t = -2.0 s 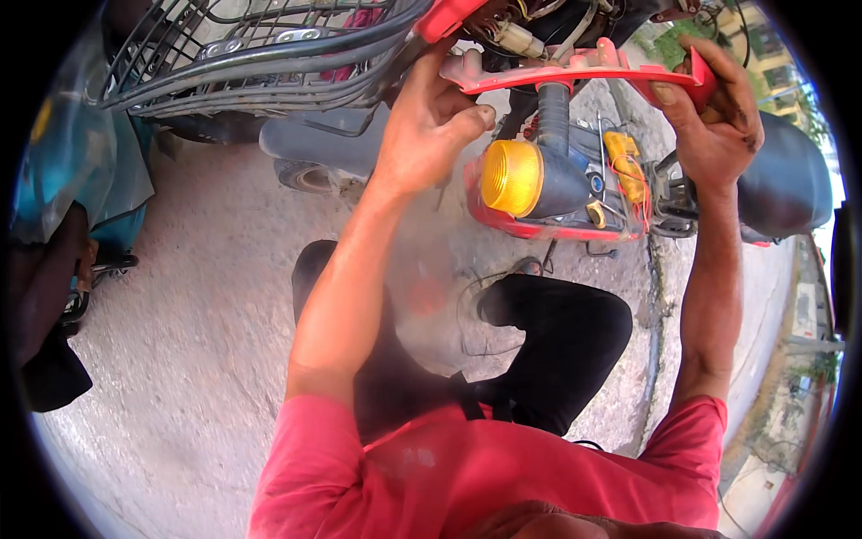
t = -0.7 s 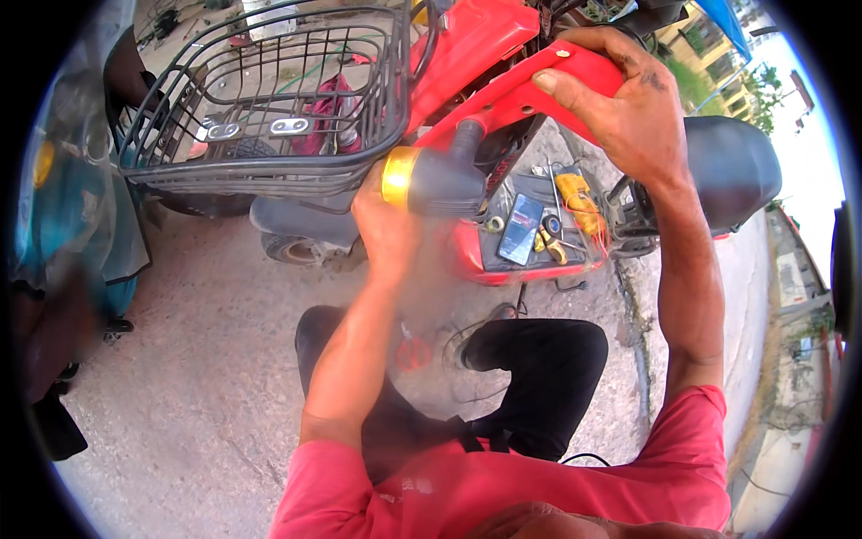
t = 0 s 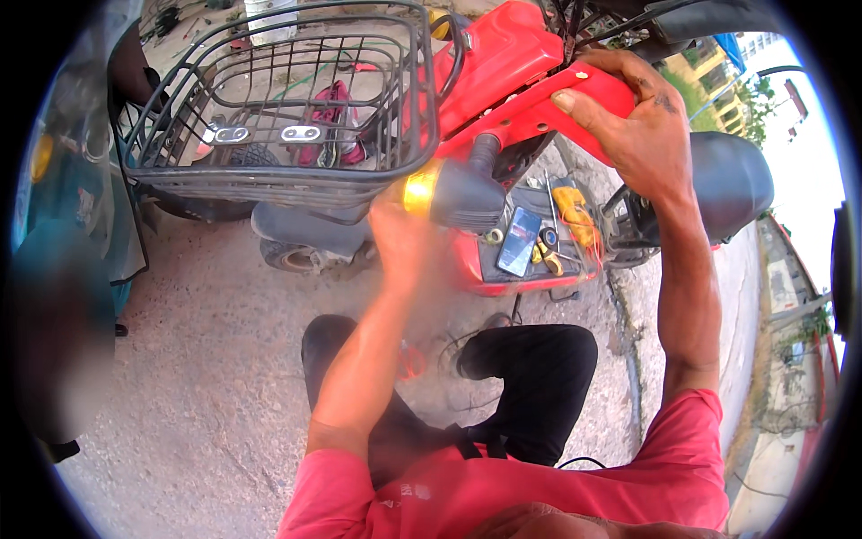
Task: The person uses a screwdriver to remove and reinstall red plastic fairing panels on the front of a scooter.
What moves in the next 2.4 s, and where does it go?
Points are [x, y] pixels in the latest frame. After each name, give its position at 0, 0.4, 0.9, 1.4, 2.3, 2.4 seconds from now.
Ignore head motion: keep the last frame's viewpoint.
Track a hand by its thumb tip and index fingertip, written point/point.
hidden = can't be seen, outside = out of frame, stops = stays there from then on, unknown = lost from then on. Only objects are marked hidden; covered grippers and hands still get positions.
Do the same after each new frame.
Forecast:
left hand: [445, 180]/[440, 177] [442, 180]/[437, 177] [452, 180]/[446, 178] [449, 182]/[443, 182] [382, 361]/[383, 237] [443, 163]/[440, 48]
right hand: [565, 95]/[585, 66] [569, 114]/[588, 78] [563, 100]/[582, 72] [564, 94]/[587, 64] stops

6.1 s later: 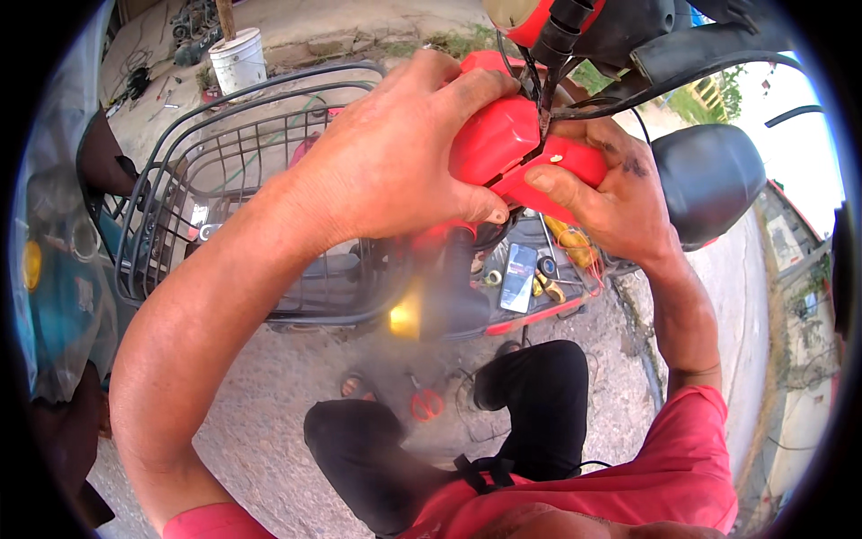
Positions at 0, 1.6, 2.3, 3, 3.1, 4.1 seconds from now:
red fairing panel with turn signal: [519, 186] [515, 175] [524, 184] [533, 172] [530, 173] [524, 178]
left hand: [480, 204]/[499, 80] [494, 186]/[496, 85] stops
right hand: [530, 179]/[548, 135] [530, 165]/[551, 125] [525, 175]/[554, 129] [553, 167]/[577, 121] [551, 166]/[576, 119] [539, 171]/[566, 133]

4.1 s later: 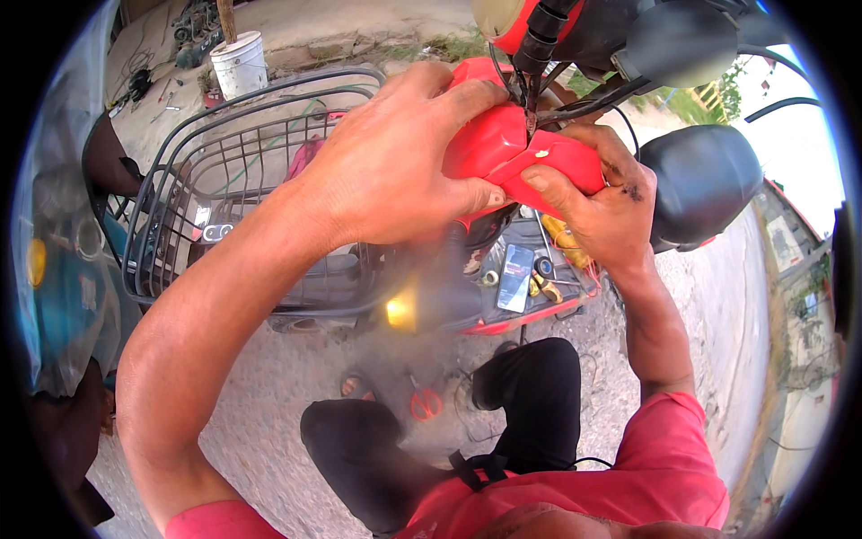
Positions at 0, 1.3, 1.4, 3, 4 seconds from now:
red fairing panel with turn signal: [515, 181] [504, 172] [502, 174] [507, 175] [492, 178]
left hand: [484, 194]/[487, 88] [485, 190]/[497, 89] [486, 189]/[499, 88] [492, 185]/[498, 93] [481, 198]/[474, 76]
right hand: [529, 173]/[556, 137] [517, 173]/[541, 135] [516, 172]/[540, 135] [523, 165]/[532, 119] [506, 159]/[526, 109]

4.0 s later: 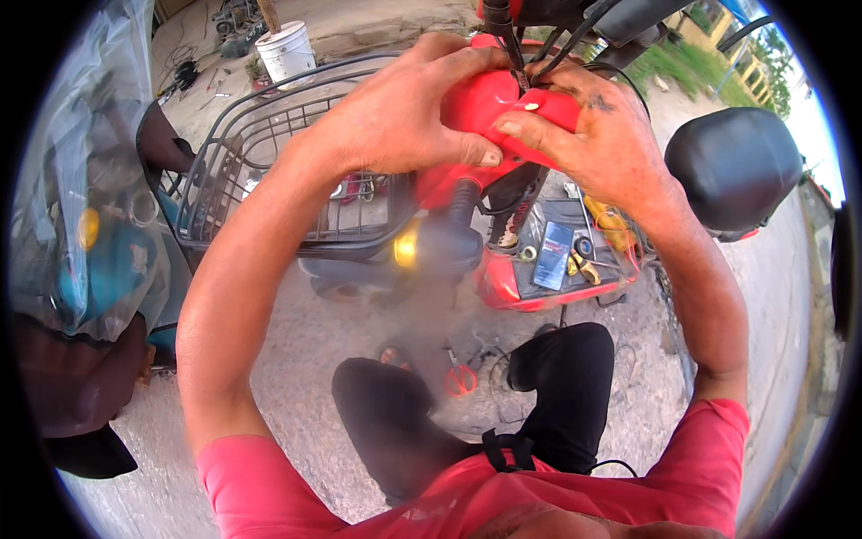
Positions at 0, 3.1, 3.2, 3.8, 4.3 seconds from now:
red fairing panel with turn signal: [506, 143] [490, 109] [486, 109] [481, 117] [509, 124]
left hand: [494, 160]/[487, 52] [439, 136]/[448, 59] [441, 133]/[447, 60] [416, 134]/[422, 41] [458, 154]/[459, 54]
right hand: [515, 124]/[538, 80] [540, 435]/[538, 436] [540, 433]/[538, 434] [540, 433]/[540, 436] [582, 438]/[583, 438]

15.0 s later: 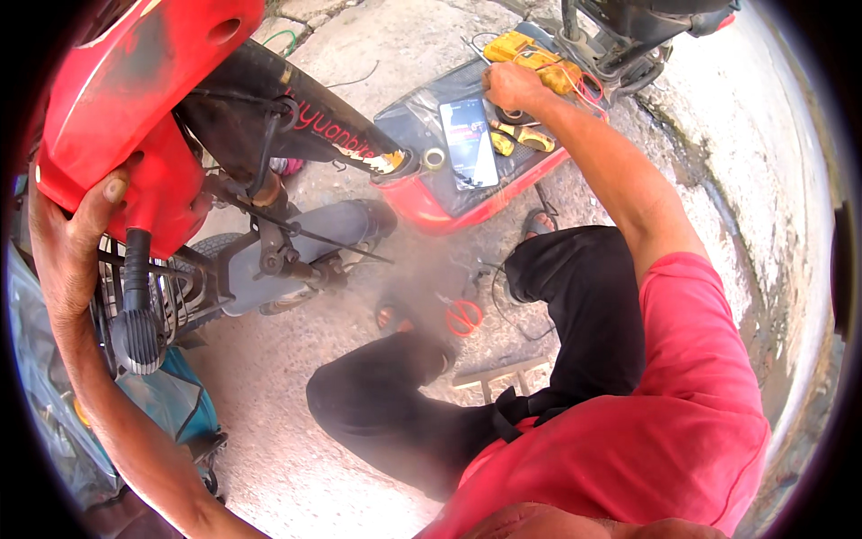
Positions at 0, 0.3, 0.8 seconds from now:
right hand: [494, 90]/[493, 88] [492, 82]/[496, 79] [512, 145]/[507, 139]

